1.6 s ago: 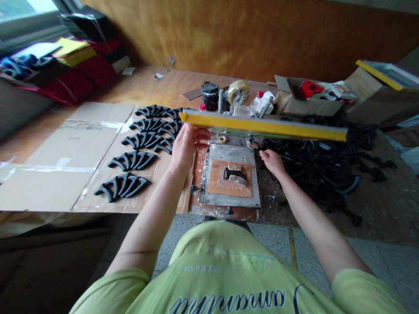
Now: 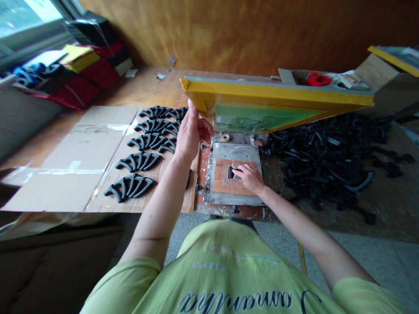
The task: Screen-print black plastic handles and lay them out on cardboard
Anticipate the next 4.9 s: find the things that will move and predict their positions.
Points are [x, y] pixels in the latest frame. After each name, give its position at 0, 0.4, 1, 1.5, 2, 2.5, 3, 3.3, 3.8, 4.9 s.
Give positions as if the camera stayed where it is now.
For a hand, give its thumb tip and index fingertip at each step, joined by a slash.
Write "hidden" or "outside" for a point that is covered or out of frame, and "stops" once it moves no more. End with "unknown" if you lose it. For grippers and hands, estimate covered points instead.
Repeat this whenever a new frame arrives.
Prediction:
yellow-edged printing screen frame: [267, 108] [238, 172] [236, 172] [237, 171] [266, 109] [268, 109] [268, 109] [268, 109] [243, 167] [236, 170]
wooden squeegee: [244, 108] [244, 108] [236, 174] [235, 152] hidden hidden hidden hidden [240, 136] [238, 162]
black plastic handle: [234, 172] hidden hidden hidden [240, 173] [206, 183] [166, 189] stops
black plastic handle: hidden hidden hidden hidden hidden hidden [290, 169] [238, 172] hidden hidden
left hand: [190, 107]/[206, 112] [206, 171]/[207, 166] [209, 178]/[207, 173] [209, 176]/[204, 168] [193, 110]/[206, 112] [209, 182]/[212, 189] [174, 187]/[173, 197] [190, 154]/[192, 158] [197, 157]/[207, 160] [210, 177]/[207, 173]
right hand: [239, 176]/[231, 173] [268, 150]/[267, 142] [243, 177]/[238, 179] [237, 158]/[234, 147] [250, 166]/[254, 167] [234, 183]/[235, 185] [290, 173]/[292, 173] [245, 174]/[237, 170] [267, 157]/[263, 157] [236, 170]/[234, 165]

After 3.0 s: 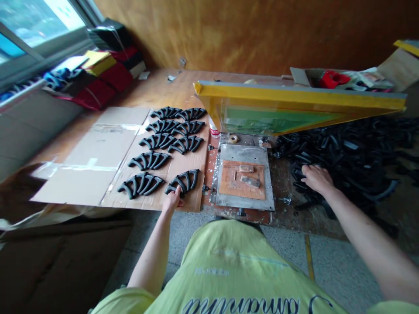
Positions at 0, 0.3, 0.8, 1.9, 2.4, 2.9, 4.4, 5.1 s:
yellow-edged printing screen frame: [282, 112] [282, 112] [251, 170] [244, 172] [271, 133] [280, 109] stops
wooden squeegee: hidden hidden [249, 139] [247, 165] [256, 113] stops
black plastic handle: [194, 178] [194, 178] [194, 178] [194, 178] [194, 178] [194, 178] [200, 175] [194, 158]
black plastic handle: [181, 182] [181, 182] [181, 182] [181, 182] [181, 182] [181, 182] [184, 177] [183, 170]
black plastic handle: [174, 188] [174, 189] [175, 189] [175, 189] [175, 189] [175, 189] [177, 182] [173, 166]
black plastic handle: [301, 173] [246, 175] hidden hidden [247, 176] [222, 188] [171, 189] [165, 170]
left hand: [182, 187]/[181, 196] [199, 156]/[200, 159] [205, 159]/[215, 162] [217, 179]/[215, 175] [194, 123]/[215, 126] [236, 186]/[241, 192] [199, 183]/[191, 180] [198, 155]/[192, 149]
right hand: [301, 177]/[303, 177] [253, 177]/[245, 173] [277, 160]/[272, 160] [244, 172]/[242, 167] [271, 152]/[273, 155] [232, 185]/[232, 188] [251, 177]/[239, 172] [235, 186]/[233, 171]

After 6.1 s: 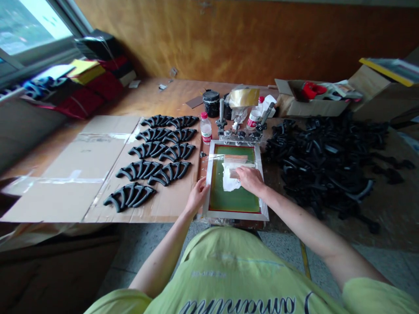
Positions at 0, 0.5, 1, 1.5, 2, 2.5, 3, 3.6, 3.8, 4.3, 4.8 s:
yellow-edged printing screen frame: [234, 180] [235, 180] [242, 177] [257, 124] [257, 124] [257, 124] [242, 181] [235, 179] [236, 179] [243, 166] [259, 135]
wooden squeegee: [236, 173] [235, 184] [240, 147] [240, 147] [240, 147] [240, 147] [240, 147] [236, 179] [240, 187] [237, 163] hidden
black plastic handle: hidden hidden hidden [235, 176] [211, 185] [184, 196] stops
black plastic handle: hidden hidden hidden hidden [296, 175] [238, 182] hidden hidden hidden hidden [175, 197]
left hand: [209, 185]/[206, 178] [209, 184]/[207, 179] [202, 168]/[207, 170] [224, 174]/[224, 177] unknown
right hand: [240, 175]/[237, 176] [243, 185]/[234, 185] [260, 141]/[262, 131] [237, 180]/[239, 180] [286, 186]/[284, 182] [235, 182]/[236, 176] [265, 165]/[265, 164] [241, 181]/[237, 182] [244, 188]/[241, 190] [236, 168]/[233, 159] [249, 171]/[254, 174]

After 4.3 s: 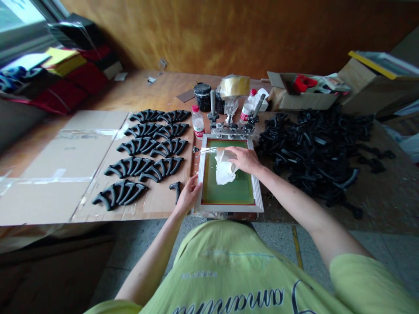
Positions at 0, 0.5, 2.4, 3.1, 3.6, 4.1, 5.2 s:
yellow-edged printing screen frame: [235, 155] [248, 124] [232, 171] [228, 172] [228, 173] [247, 132] [255, 108]
wooden squeegee: [229, 156] hidden [230, 140] [229, 181] [227, 165] [229, 112] [229, 112]
right hand: [229, 161]/[225, 152] [241, 165]/[247, 167] unknown

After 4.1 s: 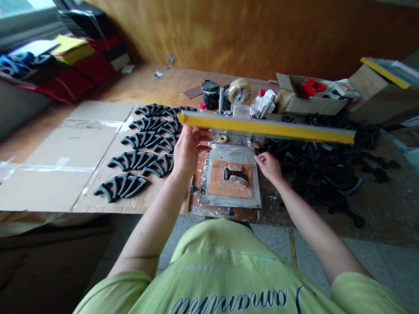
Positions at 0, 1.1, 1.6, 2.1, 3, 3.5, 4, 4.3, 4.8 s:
yellow-edged printing screen frame: [257, 133] [266, 108] [266, 108] [233, 173] [232, 171] [247, 156] [252, 108] stops
wooden squeegee: [241, 111] [241, 111] [241, 111] [241, 111] [235, 181] [241, 128] hidden hidden hidden
black plastic handle: [236, 174] hidden hidden [166, 192] stops
black plastic handle: hidden [290, 158] [232, 174] hidden hidden hidden [234, 173] [234, 173] [222, 175]
right hand: [257, 156]/[259, 158] [290, 164]/[284, 161] [239, 180]/[229, 174] [253, 152]/[254, 140] [238, 180]/[232, 179] [271, 138]/[271, 136] [242, 172]/[242, 174] [240, 174]/[238, 175] [241, 173]/[237, 175]

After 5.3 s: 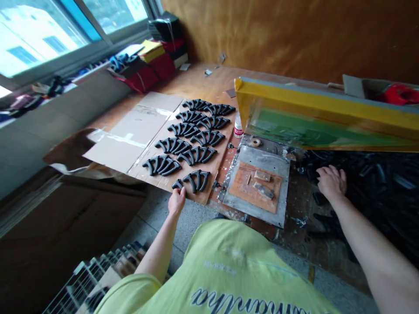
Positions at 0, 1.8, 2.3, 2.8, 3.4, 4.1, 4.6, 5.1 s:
yellow-edged printing screen frame: [318, 120] [256, 179] [257, 178] [299, 151] [315, 117] stops
wooden squeegee: hidden [257, 190] [262, 181] [282, 124] hidden hidden hidden hidden
black plastic handle: [191, 181] [191, 181] [191, 181] [191, 181] [191, 181] [191, 181] [193, 176] [189, 172]
black plastic handle: hidden [185, 181] [185, 181] [185, 181] [185, 181] [185, 181] [186, 178] [181, 173]
black plastic handle: hidden hidden hidden [262, 184] [236, 184] [178, 187] [178, 183] [174, 177]
black plastic handle: hidden hidden hidden hidden hidden [319, 175] [273, 178] [256, 180]
right hand: [318, 178]/[314, 177] [264, 191]/[258, 191] [258, 183]/[257, 180] [299, 161]/[300, 165] [244, 190]/[244, 189] [315, 177]/[318, 173] [279, 184]/[274, 176] [262, 185]/[254, 178]

